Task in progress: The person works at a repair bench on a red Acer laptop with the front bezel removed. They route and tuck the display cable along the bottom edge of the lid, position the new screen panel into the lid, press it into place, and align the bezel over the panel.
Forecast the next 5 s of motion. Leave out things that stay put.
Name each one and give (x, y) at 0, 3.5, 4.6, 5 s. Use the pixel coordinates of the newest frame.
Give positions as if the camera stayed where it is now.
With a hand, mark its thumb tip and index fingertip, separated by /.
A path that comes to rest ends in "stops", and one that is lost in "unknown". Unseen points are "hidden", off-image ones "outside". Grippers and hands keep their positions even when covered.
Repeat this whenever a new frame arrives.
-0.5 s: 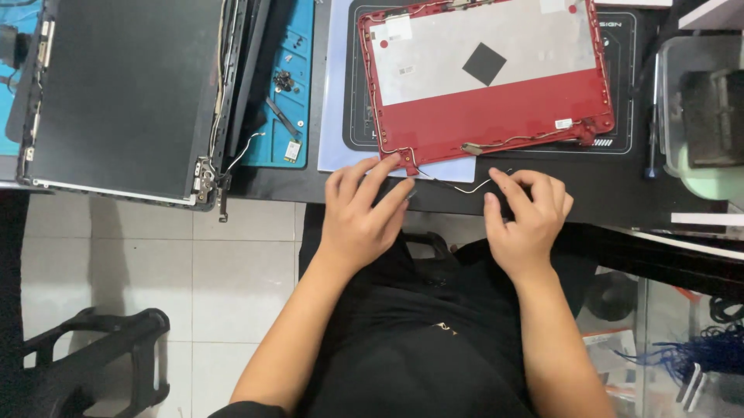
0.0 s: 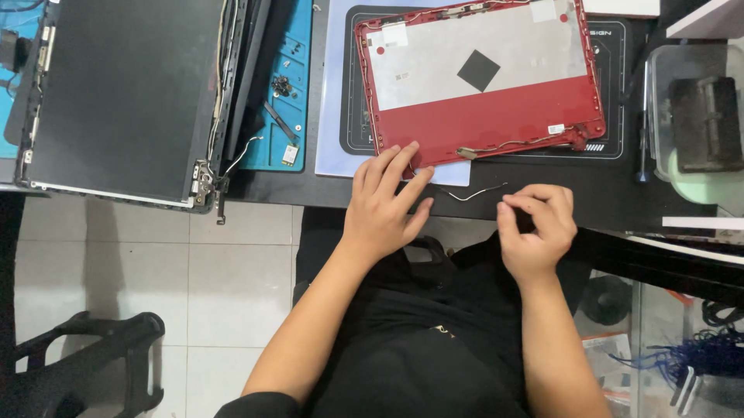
red laptop lid: (481, 85) (474, 104) stops
left hand: (427, 201)/(429, 168) (396, 147)/(371, 117) (402, 150)/(377, 120) (403, 148)/(378, 118)
right hand: (503, 203)/(508, 201) outside outside outside

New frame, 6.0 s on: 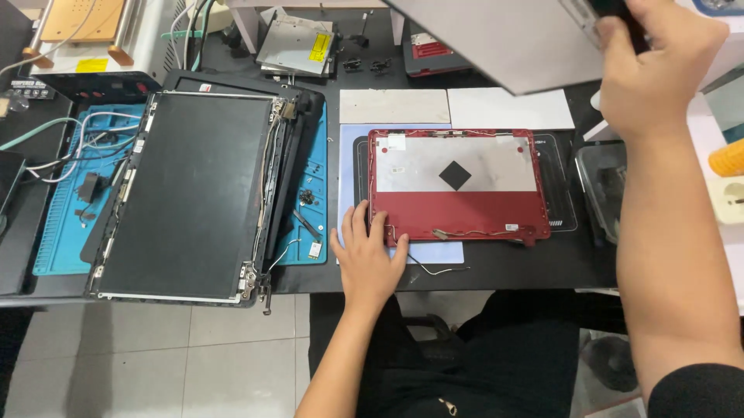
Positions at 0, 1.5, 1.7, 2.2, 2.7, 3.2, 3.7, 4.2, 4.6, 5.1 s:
red laptop lid: (457, 186) (457, 186) (457, 186) (457, 186) (457, 186) (459, 177) (468, 173) (479, 170) (512, 163) (482, 172)
new LCD screen panel: (511, 29) (479, 107) (495, 108) (489, 176) (467, 174) (462, 175) (468, 171) (478, 165) (506, 159) (474, 172)
left hand: (403, 238)/(381, 215) (408, 232)/(382, 201) (426, 222)/(398, 180) (395, 177)/(399, 173) (400, 211)/(387, 190) (408, 221)/(380, 194) (421, 224)/(387, 196) (418, 219)/(389, 192) (430, 158)/(395, 101) (432, 209)/(430, 188)
right hand: (618, 42)/(614, 16) (572, 92)/(568, 70) (593, 99)/(599, 73) (517, 206)/(503, 204) (484, 227)/(484, 218) (522, 203)/(541, 185) (526, 196)/(553, 166) (549, 186)/(560, 152) (582, 139)/(574, 88) (572, 78)/(573, 72)

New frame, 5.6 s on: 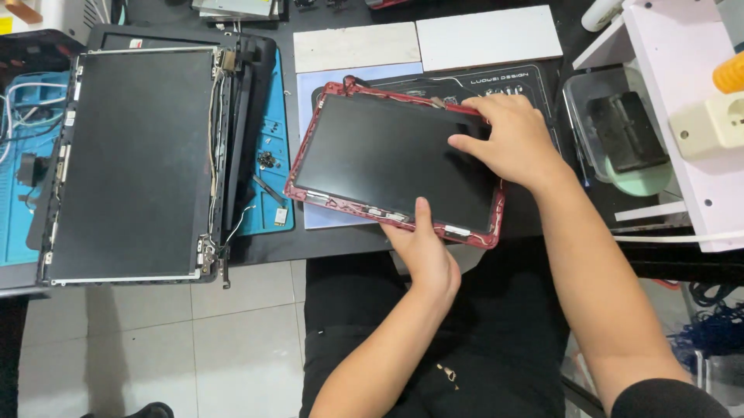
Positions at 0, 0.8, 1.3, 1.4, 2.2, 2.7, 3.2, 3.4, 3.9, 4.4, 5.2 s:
red laptop lid: (398, 163) (425, 171) (427, 222) (427, 222) (413, 172) stops
new LCD screen panel: (398, 163) (423, 168) (428, 157) (421, 152) (414, 167) (413, 167) (415, 162) (415, 159) (420, 173) (427, 176) (453, 172)
left hand: (422, 201)/(392, 191) (471, 278)/(459, 255) (411, 180)/(401, 123) (393, 160)/(350, 101) (357, 175)/(339, 152) (357, 175)/(339, 151) (353, 175)/(337, 148) (350, 170)/(333, 146) (362, 172)/(313, 136) (389, 188)/(358, 149) (378, 195)/(354, 142)
right hand: (452, 142)/(466, 104) (444, 132)/(464, 106) (450, 116)/(485, 91) (461, 111)/(493, 82) (455, 87)/(454, 78) (470, 118)/(479, 98) (487, 113)/(488, 83) (491, 106)/(491, 81) (476, 122)/(489, 102) (486, 123)/(492, 113) (499, 105)/(488, 108)

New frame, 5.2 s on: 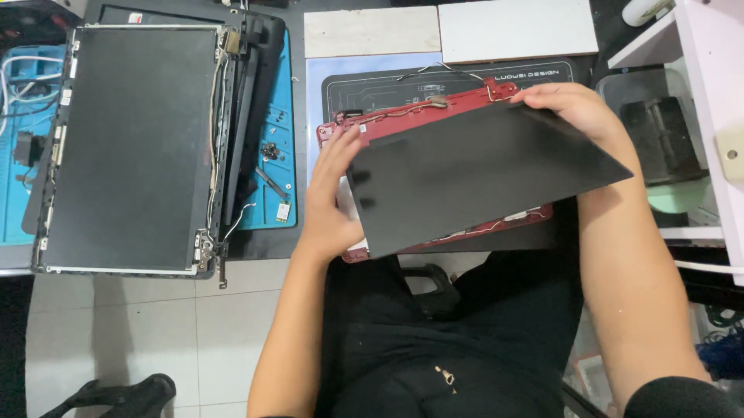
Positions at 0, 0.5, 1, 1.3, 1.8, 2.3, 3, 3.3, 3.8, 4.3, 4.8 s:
new LCD screen panel: (471, 174) (422, 26) (391, 37) (394, 41) (400, 47) (390, 49) (380, 50) stops
left hand: (387, 201)/(363, 141) (366, 77)/(361, 72) (352, 84)/(347, 76) (352, 84)/(348, 78) (355, 87)/(350, 79) (347, 85)/(342, 79) (341, 82)/(336, 78) stops
right hand: (528, 98)/(516, 100) (516, 77)/(504, 81) (437, 114)/(440, 106) (437, 114)/(436, 109) (437, 109)/(436, 107) (434, 115)/(443, 109) (441, 119)/(440, 116) (441, 116)/(440, 113) (440, 114)/(437, 96) (434, 116)/(436, 112) (434, 119)/(436, 109)

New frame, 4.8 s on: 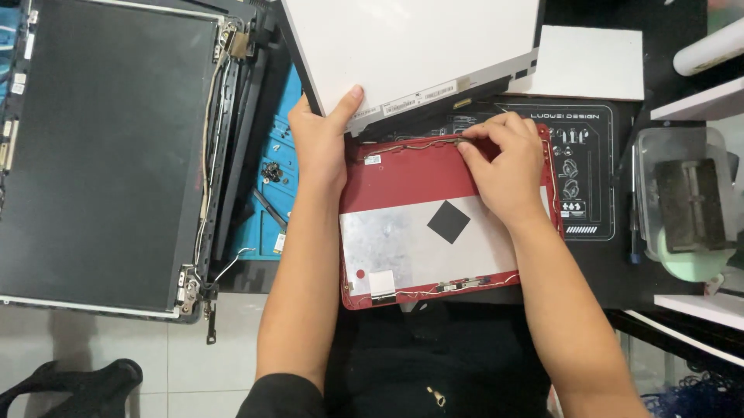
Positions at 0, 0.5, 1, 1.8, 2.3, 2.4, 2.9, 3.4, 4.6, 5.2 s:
right hand: (463, 143)/(468, 133) (465, 147)/(471, 142) (460, 149)/(469, 145) (466, 151)/(468, 142) (464, 155)/(465, 146) (469, 145)/(469, 139) (464, 148)/(463, 143) (459, 146)/(455, 138) (450, 125)/(463, 116) (455, 129)/(458, 120)

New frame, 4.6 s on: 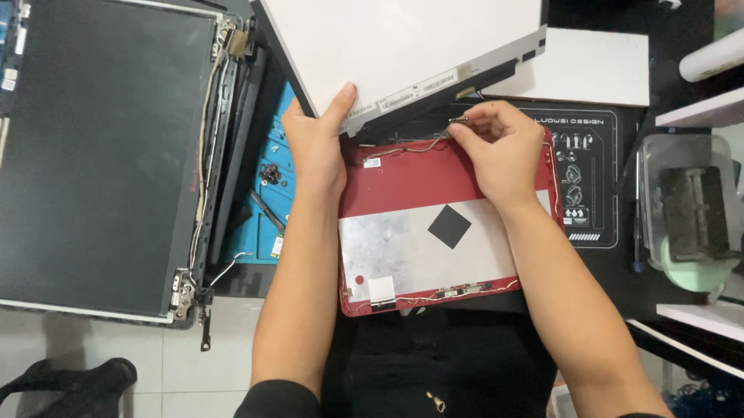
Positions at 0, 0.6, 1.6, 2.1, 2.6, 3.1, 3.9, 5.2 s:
display cable: (439, 139) (439, 138) (441, 138) (441, 132) (439, 134) (447, 125) (446, 123) (445, 130)
left hand: (351, 87)/(341, 75) (352, 88)/(341, 74) (353, 89)/(344, 77) (354, 90)/(345, 76) (350, 89)/(341, 74) (349, 90)/(338, 73) (355, 95)/(343, 79) (341, 105)/(329, 89)
right hand: (454, 124)/(467, 114) (459, 128)/(462, 118) (467, 128)/(462, 124) (464, 122)/(479, 111) (464, 122)/(472, 108) (474, 117)/(482, 106) (481, 105)/(499, 101) (475, 107)/(489, 105)

